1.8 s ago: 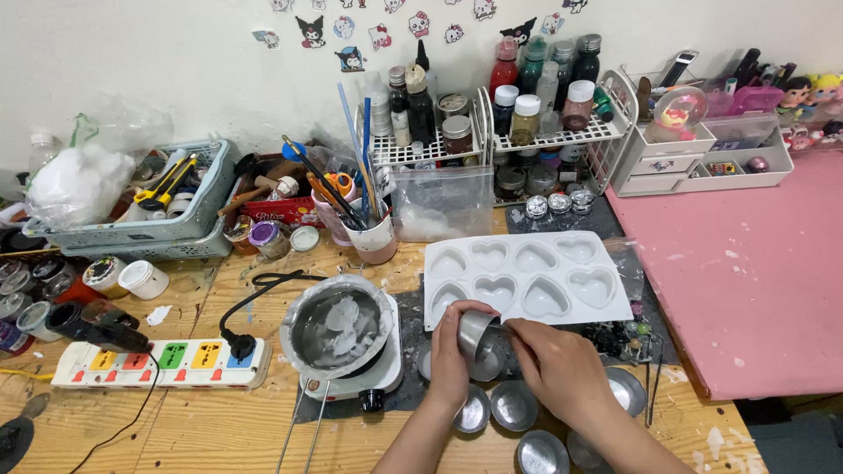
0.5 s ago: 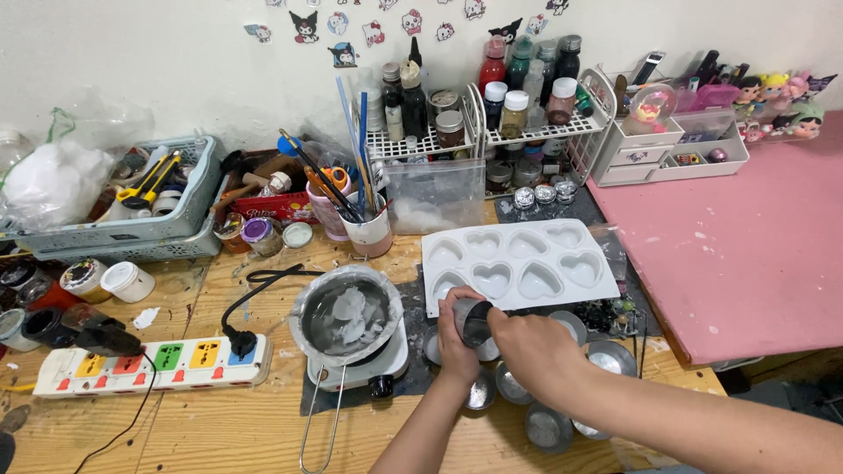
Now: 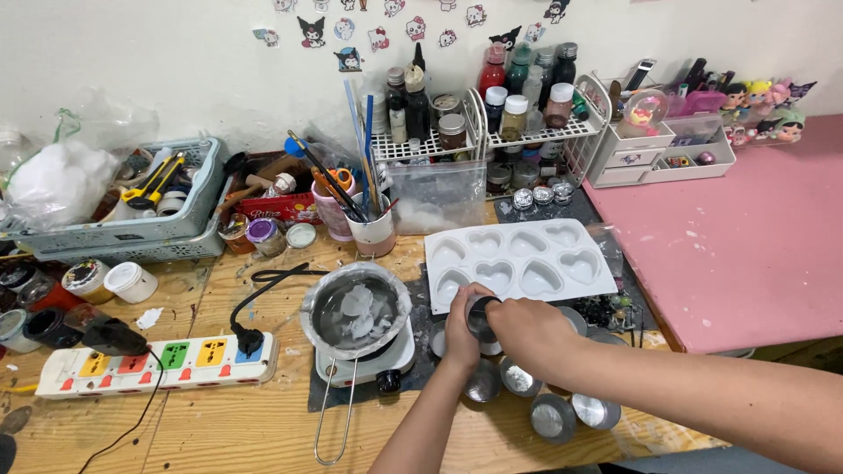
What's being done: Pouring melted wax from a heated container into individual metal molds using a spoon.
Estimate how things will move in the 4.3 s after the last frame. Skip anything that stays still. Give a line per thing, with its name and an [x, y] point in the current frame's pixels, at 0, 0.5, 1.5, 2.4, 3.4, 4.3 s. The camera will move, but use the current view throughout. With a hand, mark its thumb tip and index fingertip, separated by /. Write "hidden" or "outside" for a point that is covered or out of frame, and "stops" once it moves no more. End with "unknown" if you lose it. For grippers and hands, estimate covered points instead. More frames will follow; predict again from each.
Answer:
small round metal mold cup: [483, 325] [494, 334] [495, 325] [491, 304] [515, 307] [515, 307]
metal spoon: [482, 315] [488, 327] [498, 318] [491, 302] [374, 286] [375, 269]
round white wax piece: hidden hidden hidden [477, 305] [368, 289] [378, 296]
left hand: [459, 288]/[489, 301] [490, 303]/[507, 321] [480, 291]/[499, 307] [462, 288]/[485, 293] [476, 286]/[497, 289] [481, 283]/[507, 296]
right hand: [512, 330]/[511, 328] [522, 347]/[518, 343] [510, 332]/[521, 331] [487, 299]/[504, 329] [382, 300]/[404, 266] [377, 288]/[413, 246]

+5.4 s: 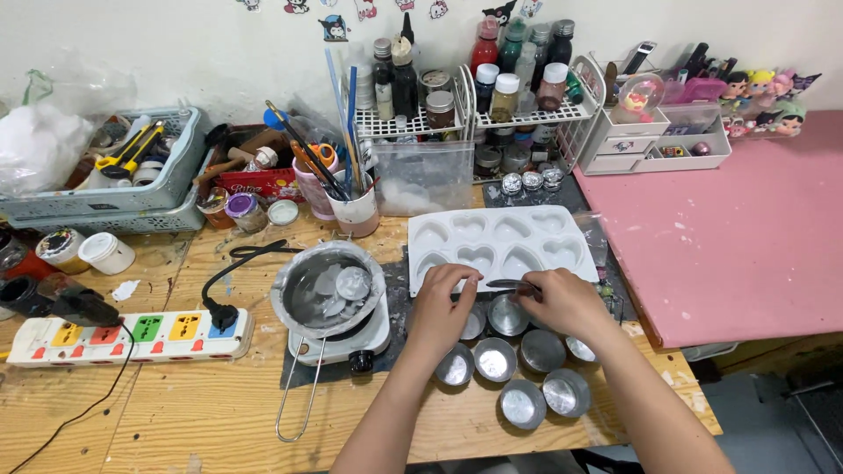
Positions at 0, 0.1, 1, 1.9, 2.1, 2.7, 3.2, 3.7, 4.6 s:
metal spoon: [507, 284] [500, 289] [493, 294] [317, 293] [310, 309] [354, 291] [336, 282] [354, 302] [348, 306]
round white wax piece: [352, 282] [352, 282] [352, 282] hidden hidden hidden [292, 298] [306, 288] [302, 286]
left hand: [475, 279]/[477, 276] [480, 284]/[478, 278] [440, 348]/[420, 307] [324, 406]/[321, 416] [321, 405]/[318, 416] [318, 407]/[314, 416] [324, 407]/[315, 421] stops
right hand: [517, 301]/[525, 294] [518, 302]/[522, 289] [586, 331]/[561, 319] [340, 297]/[336, 288] [326, 311]/[323, 300] [377, 274]/[369, 278] [370, 284]/[364, 278] [376, 281]/[369, 292] [367, 291]/[364, 294]

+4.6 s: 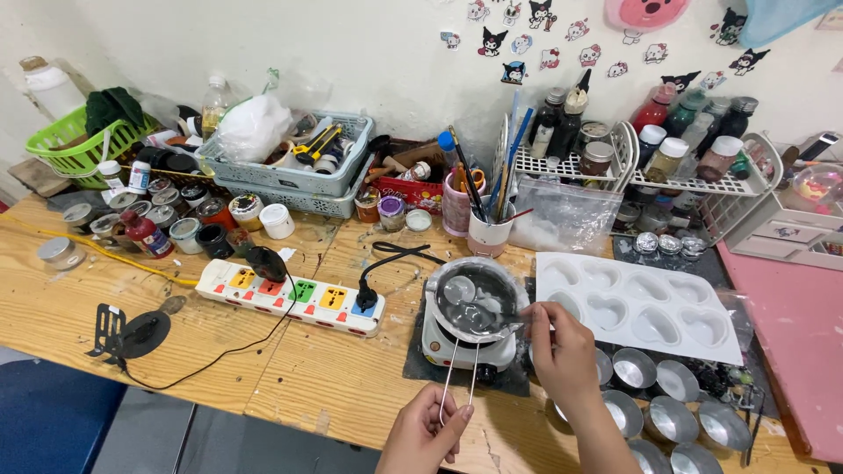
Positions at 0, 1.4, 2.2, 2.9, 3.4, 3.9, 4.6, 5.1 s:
metal spoon: [511, 320] [508, 315] [496, 294] [479, 274] [499, 275] [517, 310] [496, 276] [511, 292]
round white wax piece: [458, 290] [464, 290] [465, 295] [466, 310] [462, 315] hidden hidden hidden
left hand: [468, 411]/[454, 417] [466, 391]/[482, 394] [481, 394]/[452, 350] [465, 394]/[449, 350] [447, 373]/[433, 339] [447, 375]/[433, 342] [425, 361]/[423, 326] [431, 361]/[425, 325]
right hand: [536, 312]/[527, 314] [541, 301]/[527, 309] [505, 257]/[513, 265] [487, 271]/[484, 259] [533, 281]/[526, 274] [550, 311]/[546, 302] [532, 271]/[518, 262] [555, 286]/[546, 279]

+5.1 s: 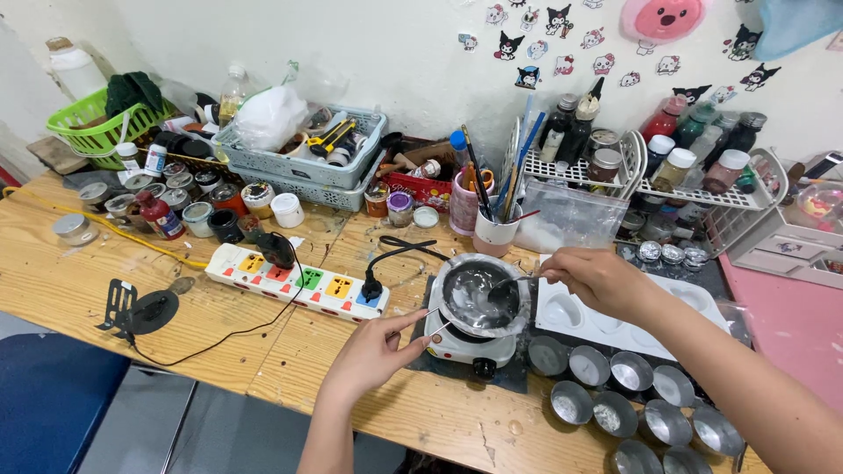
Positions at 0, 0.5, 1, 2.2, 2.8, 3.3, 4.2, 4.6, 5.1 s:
metal spoon: [511, 283] [514, 294] [503, 320] [462, 284] [509, 312] [511, 304] [513, 308] [516, 277] [517, 294]
left hand: [429, 344]/[426, 311] [434, 351]/[431, 321] [444, 358]/[433, 326] [407, 330]/[414, 300] [418, 340]/[414, 307] [441, 374]/[431, 350] [491, 401]/[492, 389] stops
right hand: [553, 278]/[545, 272] [548, 303]/[552, 298] [530, 327]/[535, 322] [468, 271]/[469, 266] [540, 315]/[538, 307] [552, 275]/[538, 291] [544, 288]/[533, 300] [561, 278]/[552, 277] [553, 285]/[541, 291]

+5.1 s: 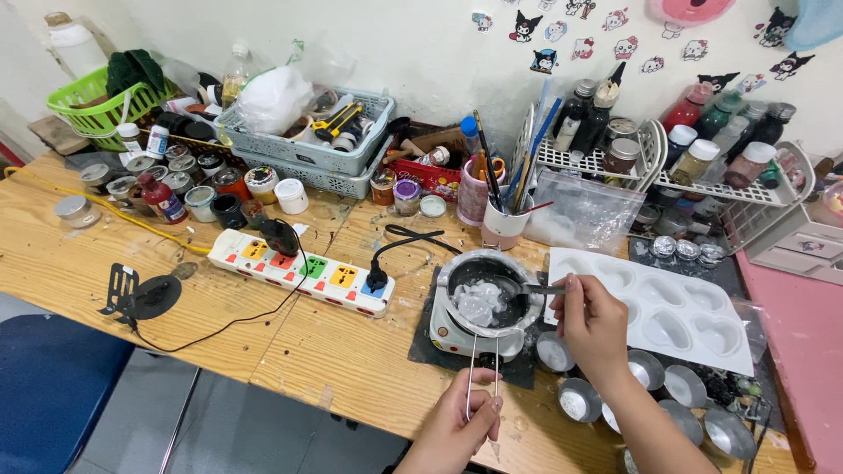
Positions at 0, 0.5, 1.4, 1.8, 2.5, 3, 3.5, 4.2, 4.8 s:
metal spoon: [529, 290] [533, 300] [520, 290] [520, 283] [511, 306] [531, 275] [521, 309] [541, 271] [524, 289]
left hand: [500, 403]/[497, 382] [499, 404]/[498, 382] [502, 403]/[501, 380] [504, 401]/[504, 379] [508, 402]/[506, 378] [506, 403]/[505, 379] [508, 403]/[506, 379] [517, 404]/[514, 378] [496, 390]/[501, 381]
right hand: [568, 282]/[555, 287] [569, 322]/[565, 323] [547, 275]/[542, 280] [568, 264]/[552, 275] [545, 298]/[537, 304] [586, 278]/[574, 279] [554, 291]/[542, 302] [592, 288]/[587, 284] [551, 304]/[551, 296]

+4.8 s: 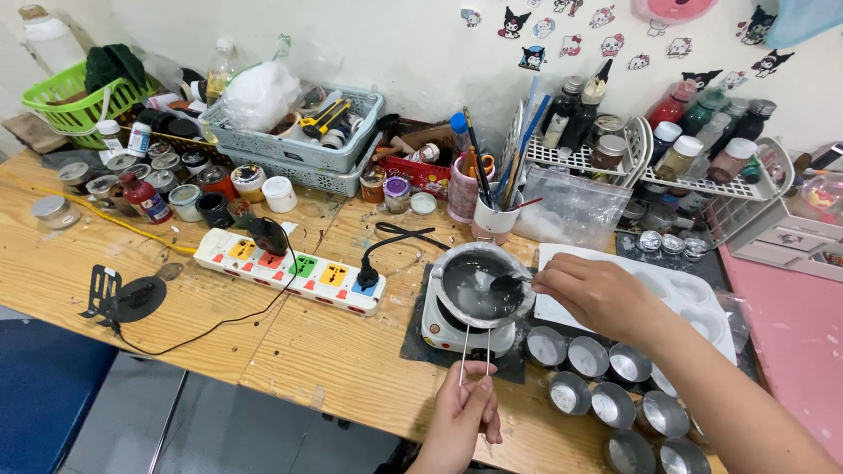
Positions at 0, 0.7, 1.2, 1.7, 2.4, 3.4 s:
metal spoon: [516, 280] [527, 278] [536, 277] [547, 267] [575, 269] [504, 290]
right hand: [543, 295]/[542, 286] [556, 299]/[561, 291] [569, 296]/[572, 290] [596, 282]/[590, 282] [650, 269]/[631, 277] [533, 298]/[532, 293]

